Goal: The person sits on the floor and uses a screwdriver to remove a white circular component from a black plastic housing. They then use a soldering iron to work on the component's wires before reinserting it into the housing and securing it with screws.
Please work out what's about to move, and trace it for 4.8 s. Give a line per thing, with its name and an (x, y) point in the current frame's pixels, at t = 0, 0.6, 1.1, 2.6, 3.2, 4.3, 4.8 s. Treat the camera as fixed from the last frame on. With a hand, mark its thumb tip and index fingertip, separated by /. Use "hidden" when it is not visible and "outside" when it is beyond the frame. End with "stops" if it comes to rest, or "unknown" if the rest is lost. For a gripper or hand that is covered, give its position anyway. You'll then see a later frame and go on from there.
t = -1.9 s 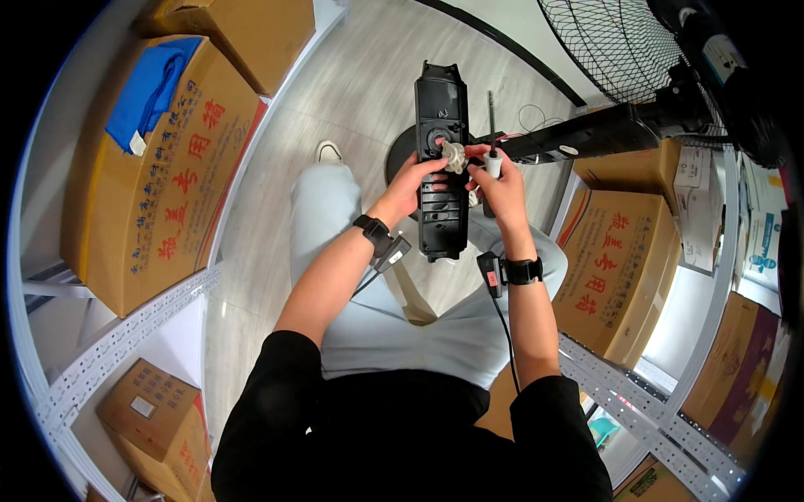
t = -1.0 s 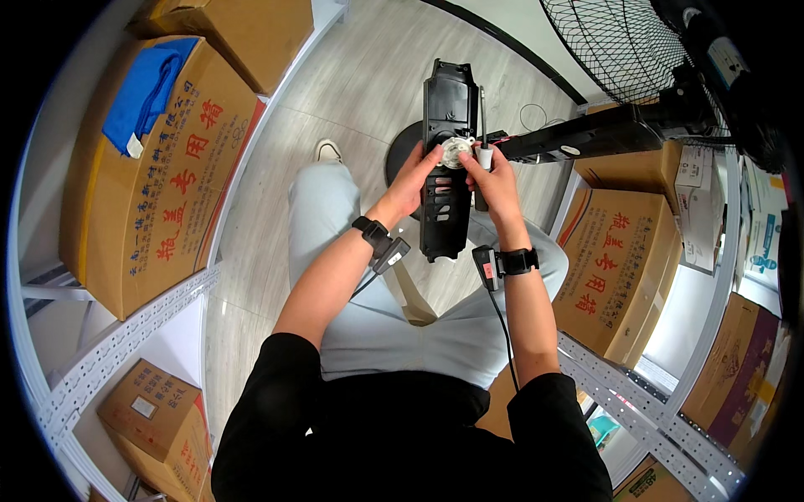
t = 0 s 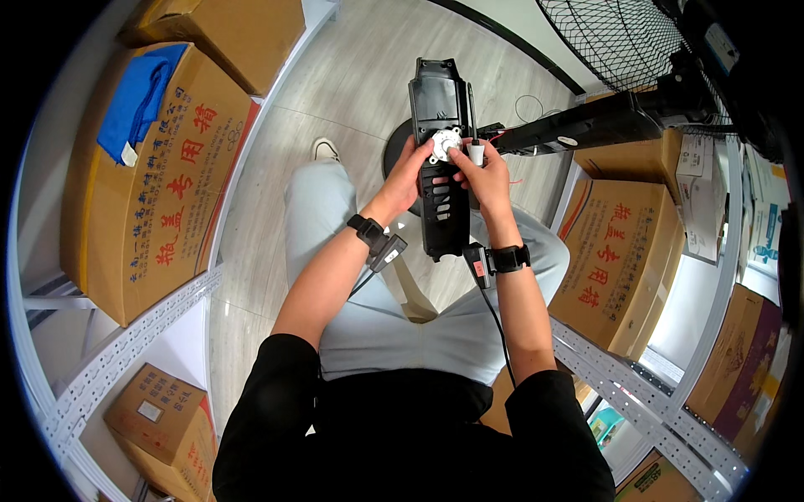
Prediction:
white circular component: (446, 144) (444, 144) (438, 146) stops
gray-handled screwdriver: (476, 153) (474, 154) (474, 159) (470, 176) (465, 168) (472, 166) (461, 164)
right hand: (452, 150)/(460, 148) (450, 151)/(460, 149) (452, 157)/(458, 150) (461, 188)/(470, 161) (464, 192)/(471, 159) (471, 189)/(477, 159) (463, 187)/(464, 157)

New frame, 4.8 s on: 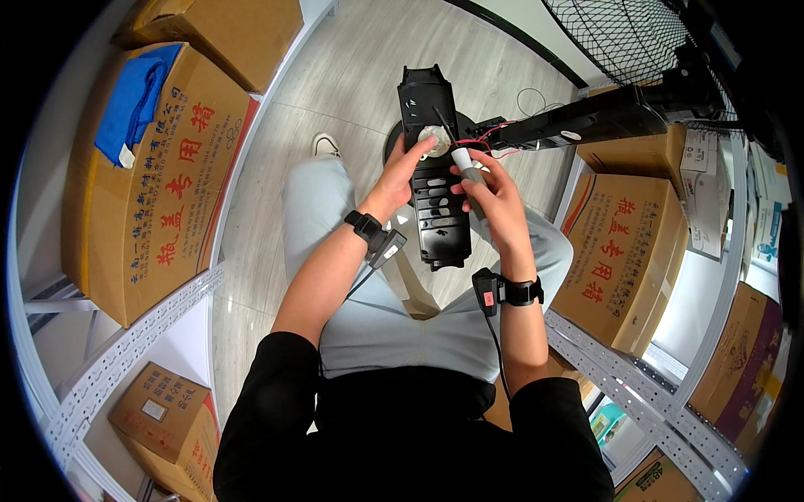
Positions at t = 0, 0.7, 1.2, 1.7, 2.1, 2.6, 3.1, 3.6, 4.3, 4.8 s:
gray-handled screwdriver: (462, 159) (446, 157) (477, 171) (476, 190) (478, 192) (481, 191) (459, 180) (474, 175) (483, 157) (485, 150)
left hand: (432, 138)/(430, 130) (432, 143)/(431, 132) (434, 139)/(402, 107) (436, 140)/(440, 125) (436, 142)/(441, 134) (437, 146)/(440, 138) (435, 147)/(436, 138) (438, 145)/(436, 127) stops
right hand: (465, 183)/(465, 152) (460, 167)/(448, 153) (502, 190)/(482, 165) (503, 210)/(482, 184) (499, 213)/(482, 185) (493, 217)/(493, 187) (466, 214)/(476, 195) (488, 205)/(505, 192) (501, 179)/(517, 168) (501, 167)/(518, 155)

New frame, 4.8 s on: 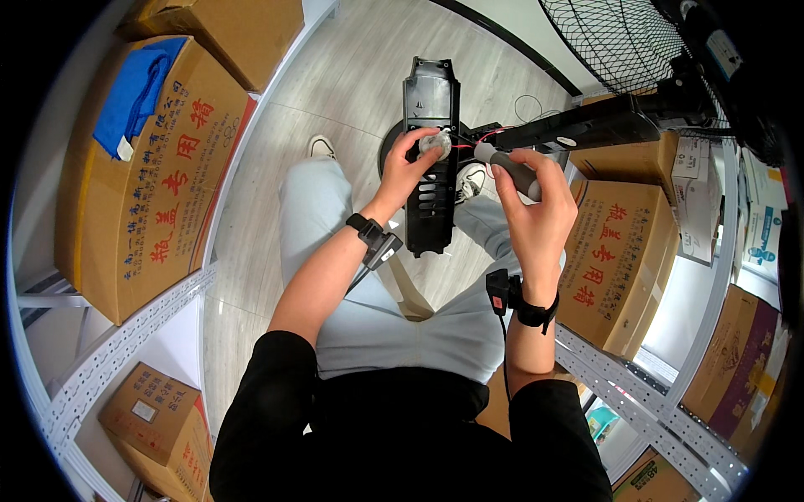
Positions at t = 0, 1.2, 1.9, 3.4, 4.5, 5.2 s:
right hand: (500, 170)/(517, 159) (503, 153)/(529, 134) (501, 150)/(529, 128) (505, 153)/(522, 137) stops

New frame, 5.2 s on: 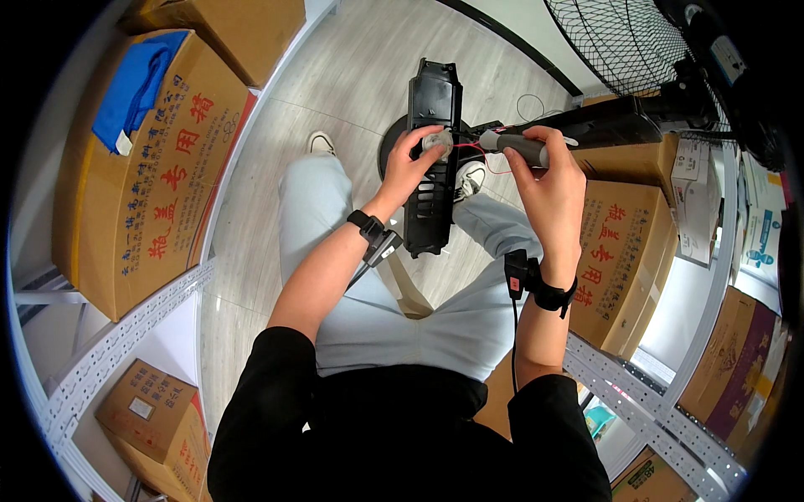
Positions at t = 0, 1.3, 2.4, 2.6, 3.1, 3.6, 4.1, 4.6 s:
gray-handled screwdriver: (490, 141) (478, 136) (482, 156) (483, 156) (474, 156) (475, 165) (467, 164) (476, 165)
right hand: (514, 152)/(531, 137) (501, 152)/(522, 141) (512, 172)/(532, 159) (512, 171)/(533, 159) (501, 180)/(514, 162) (503, 186)/(519, 168) (492, 182)/(509, 166) (486, 175)/(510, 147)

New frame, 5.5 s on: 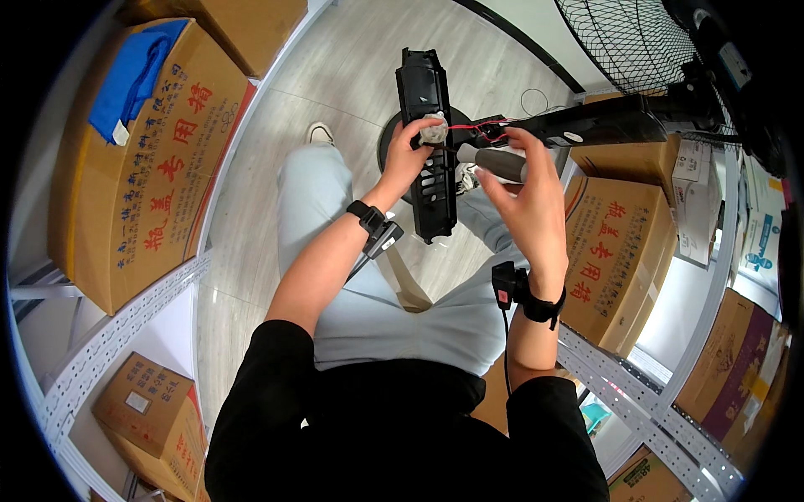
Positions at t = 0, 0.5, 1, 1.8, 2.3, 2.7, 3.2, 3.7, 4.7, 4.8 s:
gray-handled screwdriver: (467, 154) (461, 154) (466, 156) (466, 158) (461, 153) (463, 152) (463, 152) (485, 138) (481, 152) (474, 146)
left hand: (429, 150)/(440, 122) (429, 150)/(438, 122) (429, 151)/(439, 124) (430, 151)/(440, 124) (432, 150)/(440, 123) (431, 150)/(440, 121) (433, 150)/(440, 122) (431, 145)/(434, 113) (427, 136)/(401, 106) (428, 137)/(404, 106)
right hand: (491, 153)/(508, 142) (481, 162)/(504, 143) (492, 169)/(509, 146) (493, 180)/(514, 161) (485, 178)/(509, 155) (488, 173)/(510, 152) (487, 168)/(511, 151) (523, 159)/(552, 144) (468, 156)/(478, 132) (464, 150)/(475, 124)

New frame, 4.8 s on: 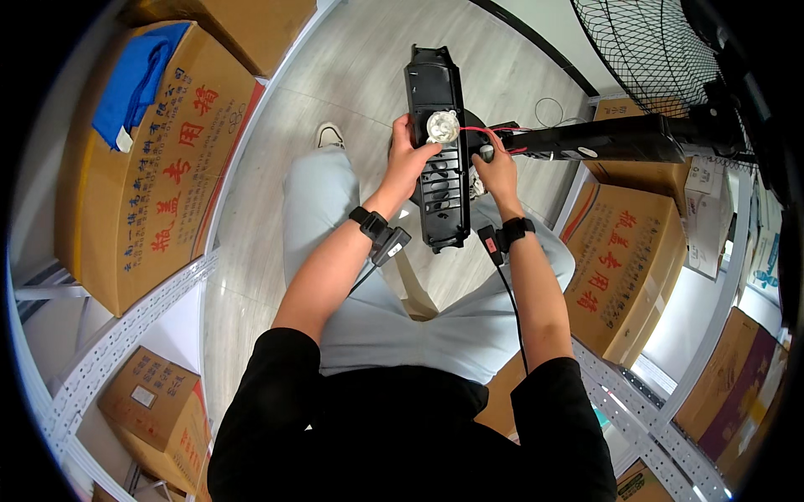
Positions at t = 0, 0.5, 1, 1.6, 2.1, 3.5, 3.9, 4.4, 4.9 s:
long black plastic housing: (440, 148) (440, 148) (440, 138) (452, 134) (455, 133) (450, 132) stops
white circular component: (442, 127) (444, 126) (442, 110) (457, 106) (461, 108) (451, 108) stops
gray-handled screwdriver: (486, 153) (483, 142) (510, 198) (472, 209) (465, 206) (480, 114) (457, 99) (520, 180) (518, 188)
wired push-button switch block: (491, 134) (492, 123) (490, 165) (469, 170) (472, 166) (461, 165) (462, 168) (458, 161) (459, 168)
left hand: (439, 144)/(414, 111) (441, 143)/(418, 112) (438, 139)/(428, 119) (454, 156)/(444, 114) (469, 161)/(455, 120) (460, 157)/(451, 123) (461, 158)/(452, 122) (457, 155)/(418, 92) (460, 152)/(463, 130)
right hand: (476, 157)/(488, 130) (476, 141)/(487, 134) (485, 187)/(495, 190) (461, 202)/(472, 196) (461, 205)/(468, 193) (490, 149)/(512, 131) (471, 129)/(491, 114) (555, 215)/(558, 200) (561, 221)/(557, 207)

